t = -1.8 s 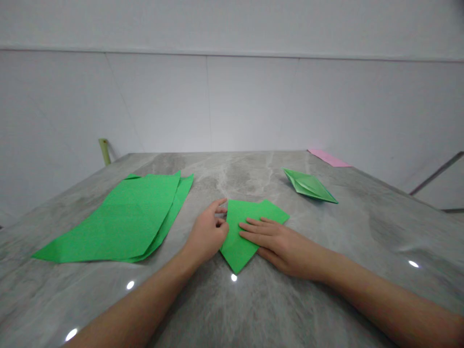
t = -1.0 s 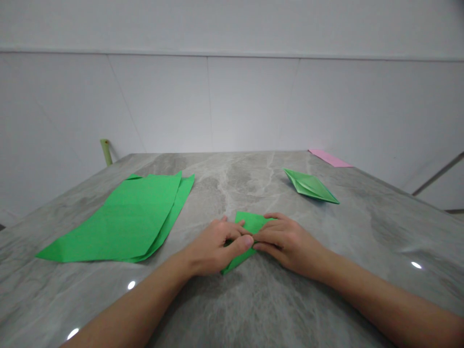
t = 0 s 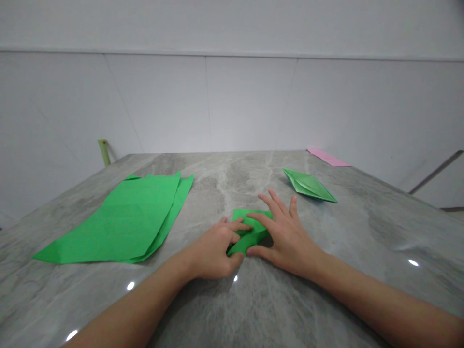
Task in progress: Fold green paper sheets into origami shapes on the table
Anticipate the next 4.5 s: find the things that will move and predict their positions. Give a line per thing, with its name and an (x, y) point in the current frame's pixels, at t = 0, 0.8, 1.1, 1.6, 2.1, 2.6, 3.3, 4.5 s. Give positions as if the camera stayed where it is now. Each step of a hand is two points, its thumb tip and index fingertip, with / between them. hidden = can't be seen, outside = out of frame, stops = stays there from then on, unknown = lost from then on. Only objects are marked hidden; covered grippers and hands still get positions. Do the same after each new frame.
left hand: (241, 257)/(239, 264) (242, 254)/(244, 261) (245, 254)/(247, 259) (243, 254)/(245, 261) (247, 251)/(244, 255) (244, 248)/(243, 246) (244, 244)/(237, 238) (244, 246)/(234, 244)
right hand: (248, 251)/(246, 217) (250, 246)/(251, 241) (248, 245)/(252, 243) (252, 245)/(257, 238) (260, 241)/(268, 235) (262, 239)/(271, 231) (257, 247)/(265, 244) (286, 252)/(288, 243)

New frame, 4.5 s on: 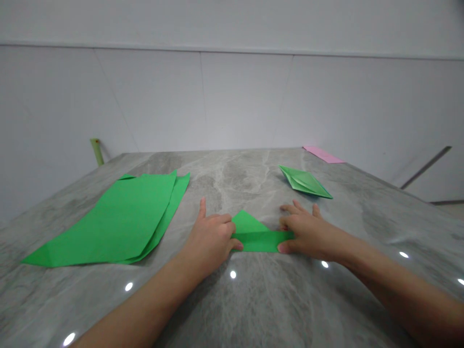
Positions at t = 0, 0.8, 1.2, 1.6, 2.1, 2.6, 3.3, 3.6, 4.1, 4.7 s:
partly folded green origami paper: (254, 236) (253, 227) (247, 217) (245, 217) (244, 220) (243, 216) (255, 217) (261, 212) (262, 211) (252, 232)
left hand: (241, 243)/(231, 242) (232, 237)/(242, 238) (237, 235)/(232, 225) (245, 238)/(241, 221) (247, 238)/(247, 216) (243, 230)/(247, 212) (249, 240)/(234, 188) (246, 238)/(242, 199) (239, 228)/(237, 197) (239, 220)/(244, 207)
right hand: (283, 248)/(285, 239) (295, 219)/(290, 215) (266, 215)/(271, 223) (251, 224)/(253, 199) (250, 230)/(238, 220) (250, 231)/(237, 222) (251, 230)/(249, 234) (255, 224)/(257, 235) (253, 225)/(251, 229) (264, 225)/(250, 194)

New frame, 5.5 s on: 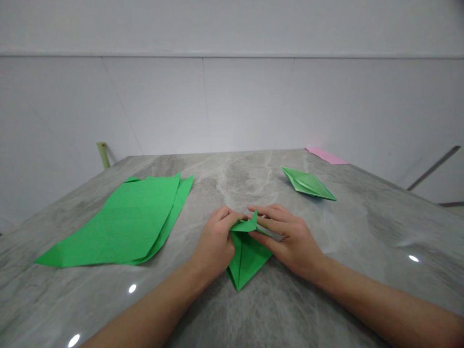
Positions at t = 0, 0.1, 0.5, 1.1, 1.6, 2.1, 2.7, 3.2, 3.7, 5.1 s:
partly folded green origami paper: (246, 249) (248, 252) (250, 252) (251, 252) (262, 255) (253, 270) (255, 228) (252, 243) (257, 246) (253, 245)
left hand: (229, 232)/(252, 222) (233, 233)/(252, 224) (237, 232)/(247, 230) (234, 239)/(251, 231) (241, 221)/(248, 205) (254, 237)/(245, 207) (247, 224)/(244, 199) (250, 226)/(250, 217) (256, 236)/(257, 229) (239, 216)/(240, 222)
right hand: (255, 230)/(243, 220) (257, 228)/(243, 223) (260, 230)/(246, 224) (253, 248)/(254, 251) (271, 222)/(256, 208) (274, 246)/(261, 236) (265, 208)/(271, 224) (256, 225)/(258, 235) (261, 222)/(259, 234) (252, 221)/(264, 235)

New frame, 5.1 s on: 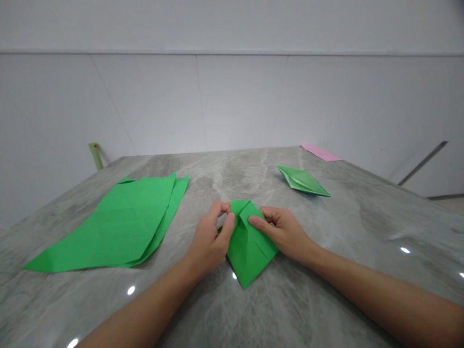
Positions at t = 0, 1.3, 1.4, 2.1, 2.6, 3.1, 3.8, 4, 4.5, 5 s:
partly folded green origami paper: (248, 243) (251, 243) (251, 243) (250, 245) (249, 237) (246, 222) (247, 220) (249, 221) (255, 218) (240, 238)
left hand: (233, 215)/(235, 220) (241, 223)/(246, 212) (240, 223)/(245, 211) (249, 249)/(246, 219) (238, 236)/(233, 219) (237, 212)/(224, 197) (252, 227)/(249, 221) (250, 229)/(249, 227) (254, 240)/(250, 238) (228, 212)/(237, 207)
right hand: (247, 219)/(259, 232) (250, 215)/(252, 223) (250, 217)/(249, 217) (238, 249)/(235, 217) (245, 234)/(243, 209) (250, 212)/(245, 216) (250, 222)/(249, 217) (256, 209)/(253, 203) (260, 204)/(255, 208) (246, 258)/(225, 253)

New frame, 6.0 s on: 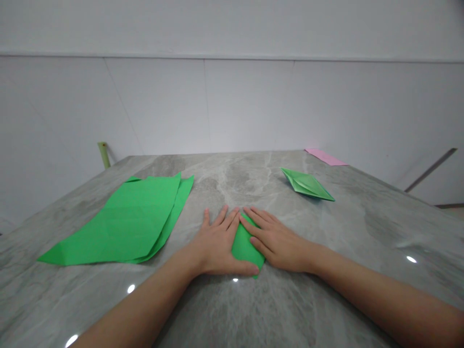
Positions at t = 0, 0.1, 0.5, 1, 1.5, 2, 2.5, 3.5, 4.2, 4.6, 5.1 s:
partly folded green origami paper: (248, 243) (248, 243) (249, 247) (249, 246) (249, 243) (248, 240) (247, 239) (264, 243) (248, 239) (244, 239) (242, 239)
left hand: (259, 274)/(245, 214) (259, 274)/(242, 213) (259, 285)/(241, 215) (258, 288)/(243, 214) (245, 241)/(252, 223) (246, 239)/(252, 238) (240, 234)/(247, 231) (249, 241)/(248, 229) (242, 230)/(239, 237) (242, 228)/(238, 238) (242, 226)/(235, 237)
right hand: (251, 241)/(239, 218) (251, 241)/(239, 218) (250, 242)/(240, 215) (255, 248)/(241, 246) (256, 250)/(243, 240) (249, 271)/(244, 257) (254, 246)/(245, 250) (257, 222)/(257, 231) (257, 227)/(255, 231) (260, 225)/(256, 227) (260, 224)/(259, 228)

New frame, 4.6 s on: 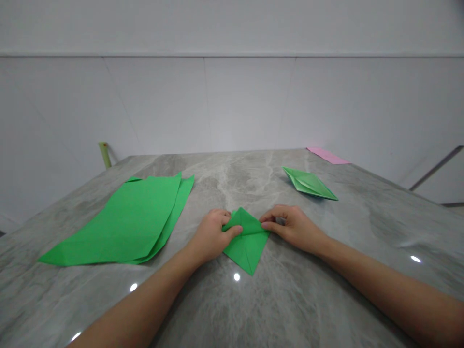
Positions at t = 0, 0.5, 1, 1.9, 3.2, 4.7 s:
partly folded green origami paper: (246, 239) (243, 239) (253, 251) (253, 230) (255, 230) (256, 255)
left hand: (243, 228)/(239, 238) (243, 226)/(236, 237) (252, 243)/(249, 241) (252, 221)/(253, 225) (247, 216)/(249, 219) (259, 238)/(253, 247)
right hand: (262, 225)/(258, 227) (262, 223)/(261, 228) (253, 230)/(250, 234) (263, 213)/(262, 214) (261, 211)/(266, 223) (256, 222)/(261, 226)

